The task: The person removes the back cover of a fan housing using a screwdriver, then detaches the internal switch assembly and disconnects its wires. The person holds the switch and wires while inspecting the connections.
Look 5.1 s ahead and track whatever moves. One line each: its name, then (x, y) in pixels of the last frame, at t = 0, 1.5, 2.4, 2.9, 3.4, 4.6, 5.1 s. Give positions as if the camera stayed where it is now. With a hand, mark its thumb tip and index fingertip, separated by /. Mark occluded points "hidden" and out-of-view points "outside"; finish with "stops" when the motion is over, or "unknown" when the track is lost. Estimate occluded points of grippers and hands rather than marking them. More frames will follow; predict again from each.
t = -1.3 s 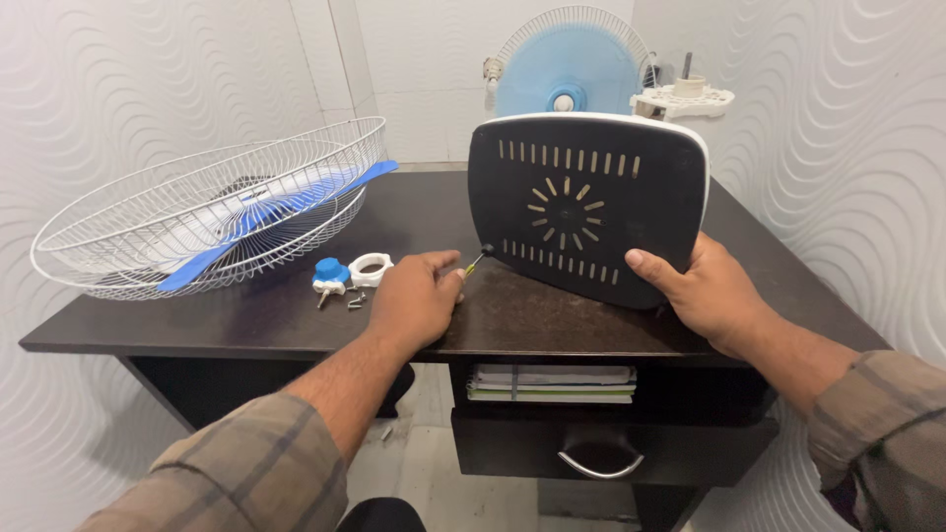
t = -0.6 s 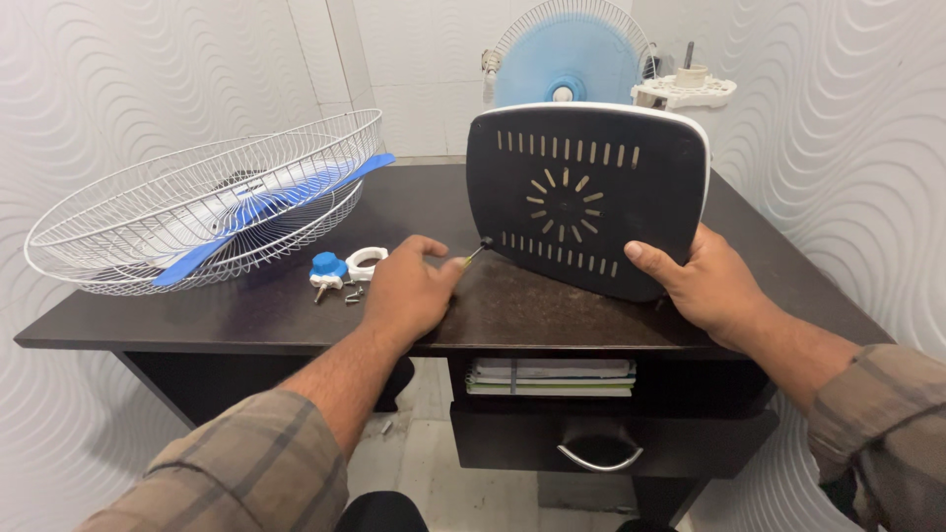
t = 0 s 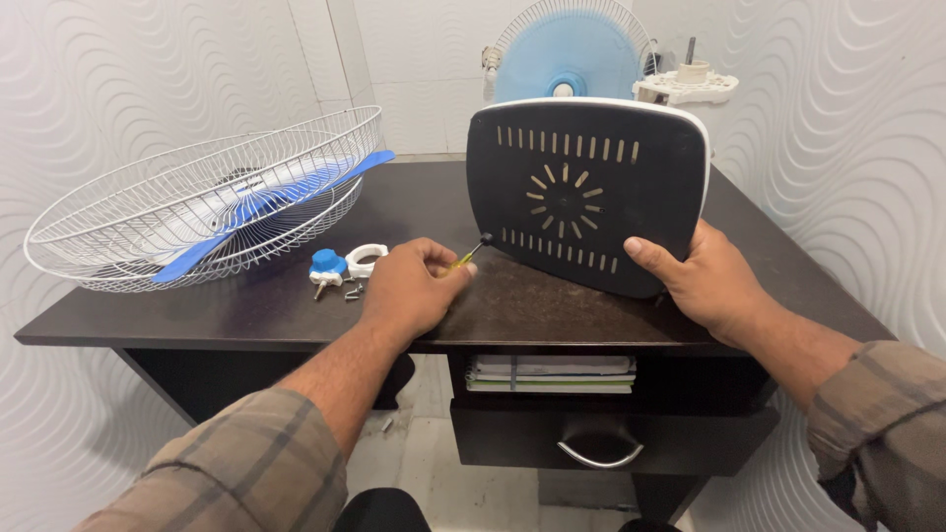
yellow-handled screwdriver: (463, 262) (469, 257) (448, 247) (492, 255) stops
left hand: (468, 273)/(449, 268) (468, 266)/(451, 269) (467, 276)/(445, 281) (486, 273)/(493, 249) stops

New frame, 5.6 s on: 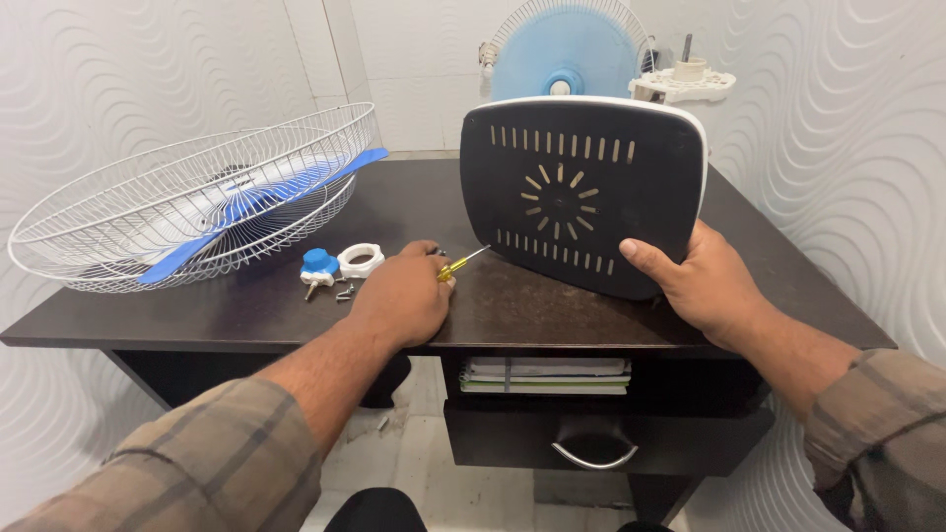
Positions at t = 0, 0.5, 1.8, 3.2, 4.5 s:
yellow-handled screwdriver: (457, 266) (453, 273) (425, 261) (395, 261) (442, 241)
small black rubber foot with screw: (440, 253) hidden hidden hidden (375, 276)
left hand: (451, 282)/(448, 269) (443, 290)/(445, 278) (427, 286)/(415, 276) (391, 281)/(386, 272) (444, 209)/(458, 214)

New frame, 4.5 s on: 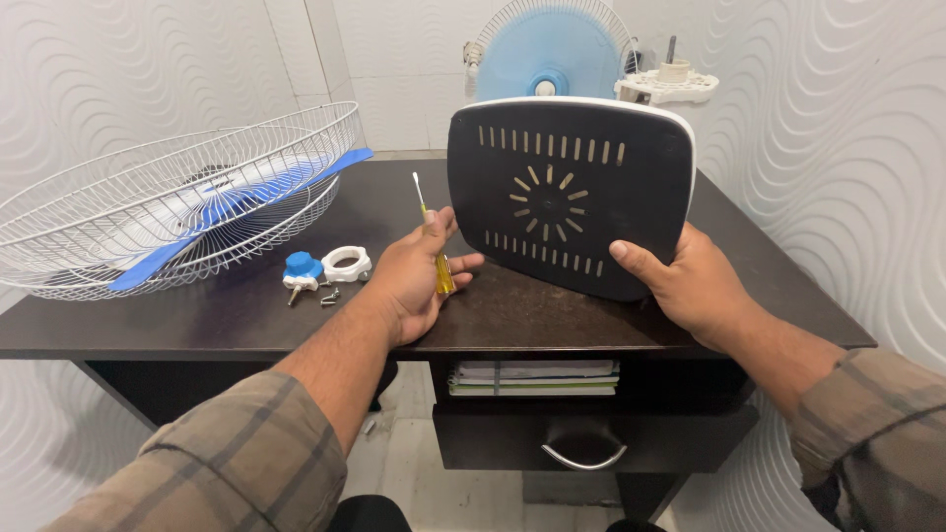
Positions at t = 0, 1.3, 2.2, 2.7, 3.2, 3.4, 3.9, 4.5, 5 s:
black vented base cover: (566, 199) (567, 204) (565, 205) (565, 205) (568, 204) (563, 205) (546, 200) stops
left hand: (435, 212)/(449, 217) (426, 217)/(454, 218) (434, 223)/(452, 215) (438, 227)/(447, 218) (438, 226)/(448, 218) (441, 227)/(447, 216) (444, 235)/(446, 217) (439, 229)/(447, 212) (436, 231)/(446, 214)
right hand: (618, 246)/(619, 236) (618, 249)/(620, 244) (616, 252)/(615, 246) (617, 252)/(618, 252) (617, 253)/(618, 247) (614, 250)/(615, 246) (609, 244)/(650, 217) (639, 166)/(670, 122) (645, 168)/(657, 125)

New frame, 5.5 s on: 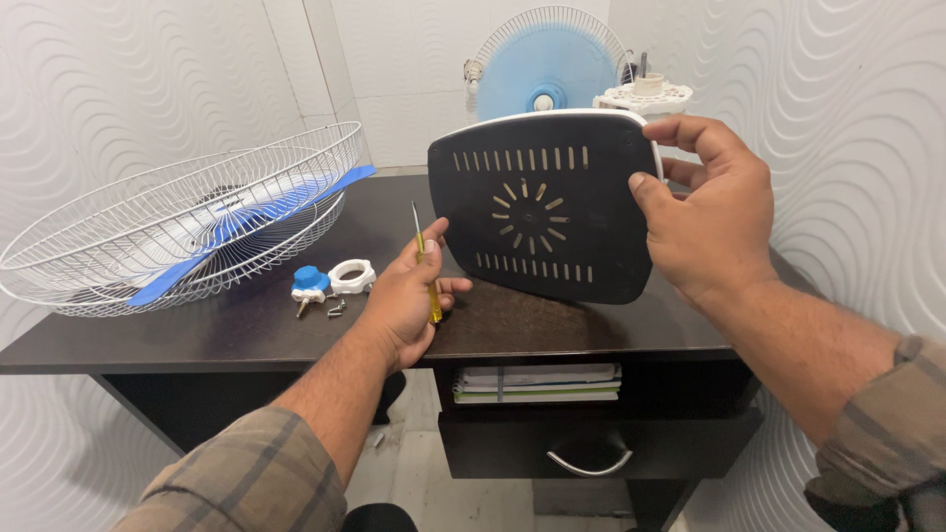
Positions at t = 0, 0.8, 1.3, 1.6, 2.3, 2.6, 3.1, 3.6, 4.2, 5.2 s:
yellow-handled screwdriver: (427, 266) (423, 267) (413, 259) (410, 262) (395, 273) (407, 275) (446, 269) (424, 274) (411, 286) (413, 283)
black vented base cover: (541, 210) (539, 220) (534, 227) (530, 224) (509, 224) (537, 220) (649, 245) (801, 187) (758, 248) (729, 261)
white fan base housing: (560, 112) (560, 123) (559, 130) (553, 127) (522, 122) (522, 122) (522, 122) (522, 122) (522, 122) (542, 211)
left hand: (434, 241)/(444, 224) (426, 238)/(438, 224) (436, 247)/(425, 231) (430, 244)/(432, 241) (410, 250)/(416, 252) (429, 251)/(429, 251) (488, 255)/(491, 239) (443, 244)/(457, 252) (411, 238)/(435, 248) (419, 240)/(439, 250)
right hand: (635, 178)/(641, 135) (610, 220)/(661, 219) (612, 226)/(661, 225) (629, 203)/(659, 192) (628, 216)/(668, 179) (641, 232)/(647, 227) (718, 251)/(704, 234) (866, 221)/(816, 212) (799, 249)/(795, 256) (628, 260)/(659, 217)

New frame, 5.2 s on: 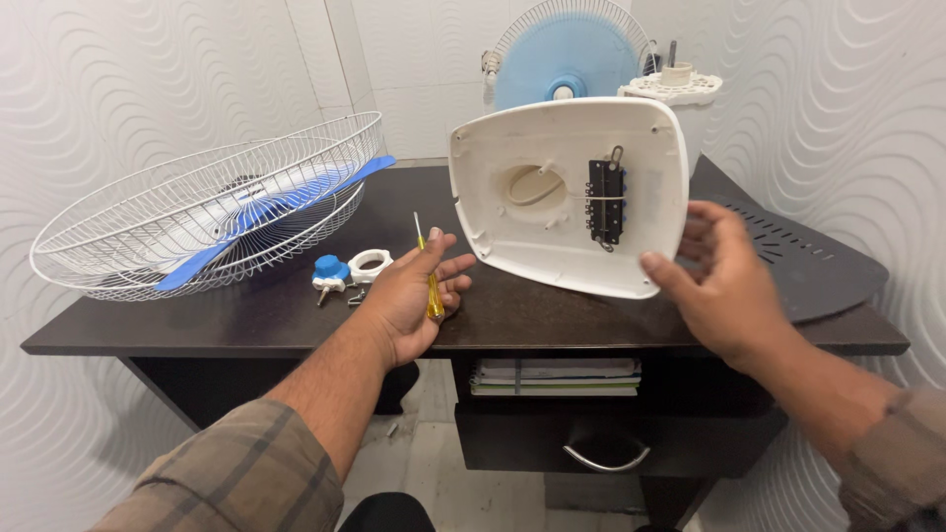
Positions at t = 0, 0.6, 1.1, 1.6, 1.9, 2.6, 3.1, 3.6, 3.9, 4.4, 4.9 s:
yellow-handled screwdriver: (429, 273) (425, 275) (427, 274) (430, 272) (449, 275) (499, 264) (516, 267) (535, 271) (536, 271) (535, 269) (522, 261)
white fan base housing: (571, 197) (565, 202) (548, 206) (541, 199) stops
left hand: (436, 231)/(455, 242) (434, 235)/(453, 240) (437, 234)/(454, 240) (447, 238)/(462, 245) (460, 261)/(461, 245) (496, 282)/(498, 259) (510, 294)/(523, 257) (534, 290)/(526, 277) (533, 289)/(527, 283) (529, 284)/(526, 279) (516, 269)/(494, 282)
right hand: (648, 253)/(681, 210) (621, 262)/(611, 242) (597, 269)/(598, 259) (598, 279)/(601, 269) (599, 274)/(602, 268) (601, 262)/(603, 254) (602, 258)/(602, 251) (603, 260)/(605, 254) (605, 260)/(607, 254) (601, 258)/(603, 254) (599, 262)/(599, 257)

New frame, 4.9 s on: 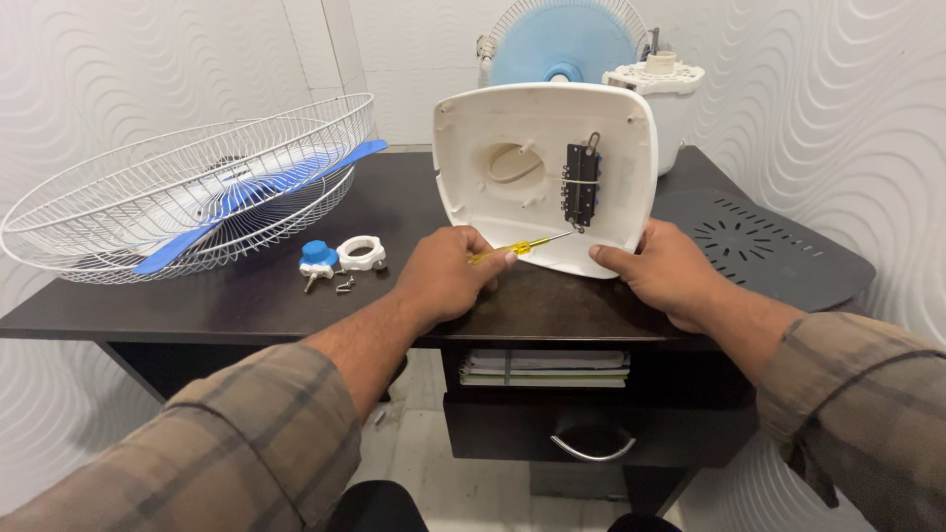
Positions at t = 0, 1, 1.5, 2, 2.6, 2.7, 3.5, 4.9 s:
left hand: (513, 257)/(490, 270) (496, 255)/(472, 253) (495, 245)/(477, 269) (485, 239)/(477, 270) (485, 255)/(470, 255) (483, 255)/(469, 255) (488, 256)/(465, 244) (494, 255)/(471, 243)

